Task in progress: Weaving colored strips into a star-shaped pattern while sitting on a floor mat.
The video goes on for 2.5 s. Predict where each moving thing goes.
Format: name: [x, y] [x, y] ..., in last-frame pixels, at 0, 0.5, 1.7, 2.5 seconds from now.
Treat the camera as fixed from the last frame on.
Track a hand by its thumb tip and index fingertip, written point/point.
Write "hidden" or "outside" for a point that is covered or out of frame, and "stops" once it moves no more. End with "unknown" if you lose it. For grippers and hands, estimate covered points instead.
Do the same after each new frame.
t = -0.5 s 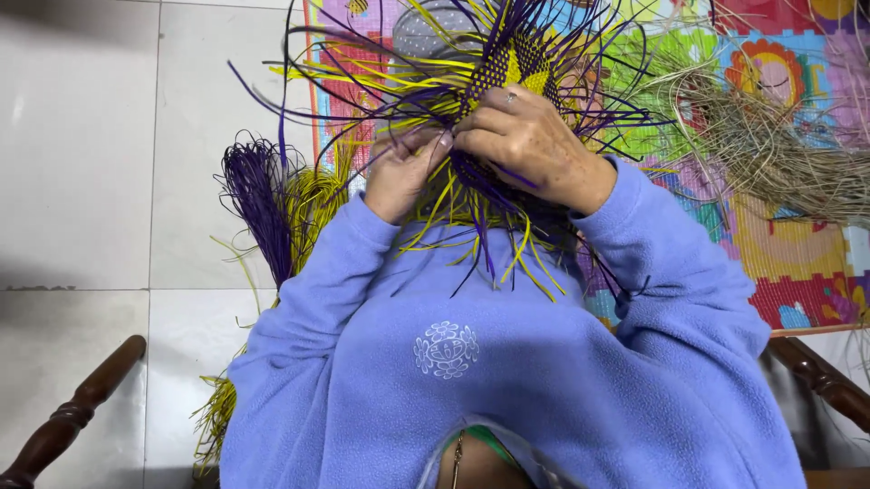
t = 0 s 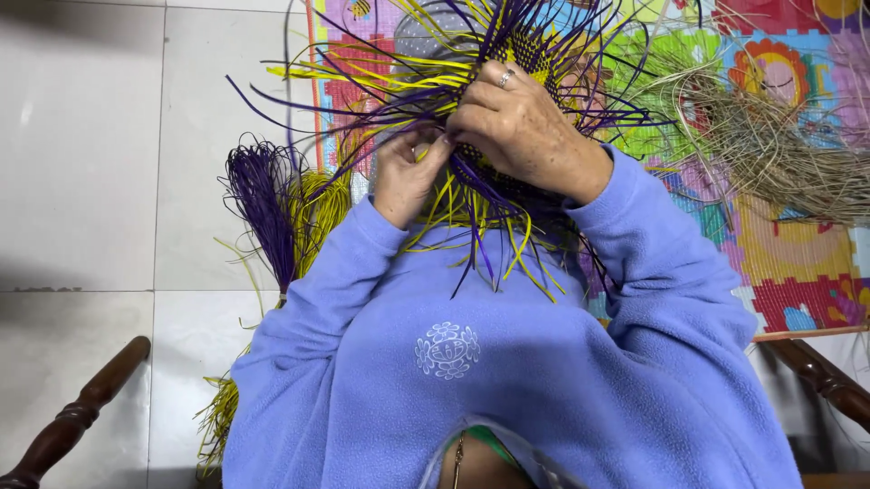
right hand: [462, 133]/[457, 124] [460, 134]/[453, 125] [480, 132]/[480, 107] [448, 116]/[451, 111]

